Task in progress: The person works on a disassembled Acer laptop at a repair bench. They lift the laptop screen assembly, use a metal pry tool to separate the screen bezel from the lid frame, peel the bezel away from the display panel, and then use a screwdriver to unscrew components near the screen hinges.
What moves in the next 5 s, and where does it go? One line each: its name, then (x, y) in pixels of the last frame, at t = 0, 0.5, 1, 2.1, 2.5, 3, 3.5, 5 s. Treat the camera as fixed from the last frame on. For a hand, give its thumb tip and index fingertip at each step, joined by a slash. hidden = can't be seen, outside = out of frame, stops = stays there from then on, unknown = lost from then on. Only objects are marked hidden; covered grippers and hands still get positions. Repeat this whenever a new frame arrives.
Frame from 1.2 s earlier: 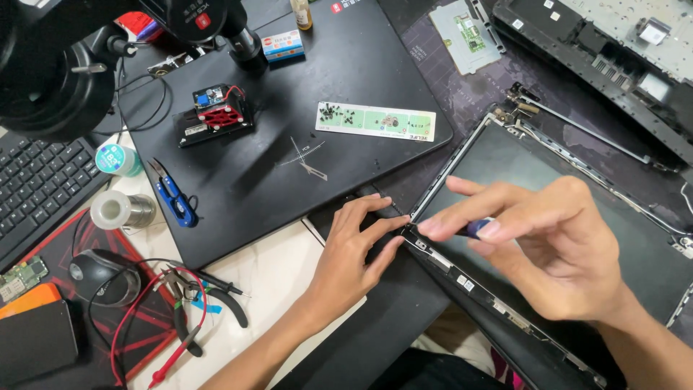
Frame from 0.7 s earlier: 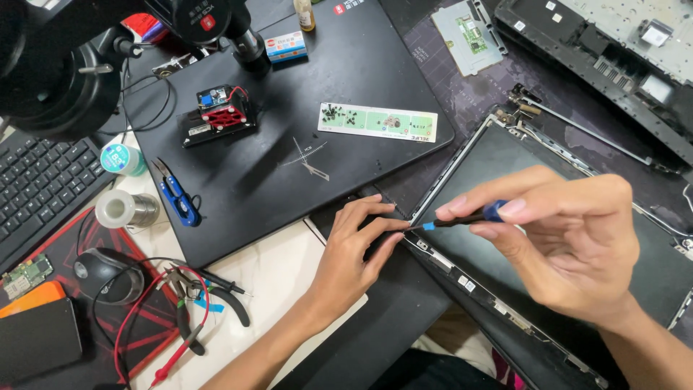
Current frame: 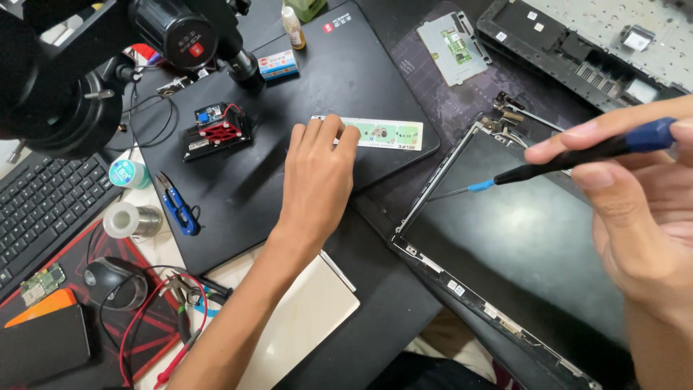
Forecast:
blue and black precision screwdriver: (558, 165) (618, 137) (620, 98) (545, 144) (537, 142) (539, 144) (548, 142) (536, 142)
laptop screen assembly: (541, 249) (541, 249) (565, 283) (574, 298) stops
left hand: (344, 149)/(350, 140) (383, 178)/(396, 143) (457, 292)/(450, 250) (527, 163)/(527, 155) (521, 154)/(543, 135) (524, 165)/(515, 159) (522, 158)/(541, 149) (528, 169)/(527, 152)
right hand: (593, 163)/(638, 137) (665, 132)/(660, 134) (667, 88)/outside (528, 162)/(591, 135) (555, 138)/(596, 117) (552, 146)/(604, 121) (552, 138)/(617, 121) (560, 143)/(604, 110)

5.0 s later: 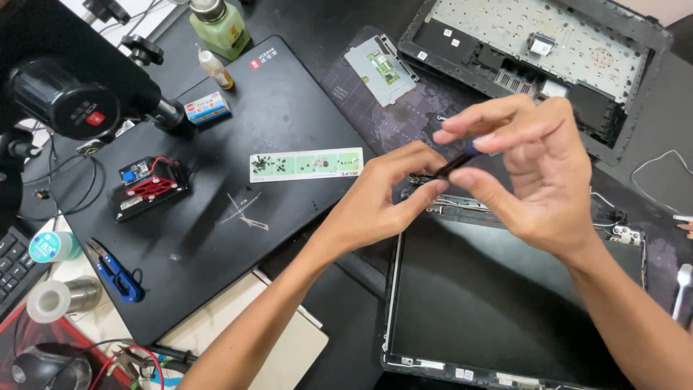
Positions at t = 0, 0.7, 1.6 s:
left hand: (449, 192)/(445, 175) (447, 192)/(443, 177) (438, 211)/(430, 180)
right hand: (468, 169)/(496, 138) (476, 175)/(506, 148) (458, 193)/(479, 162)

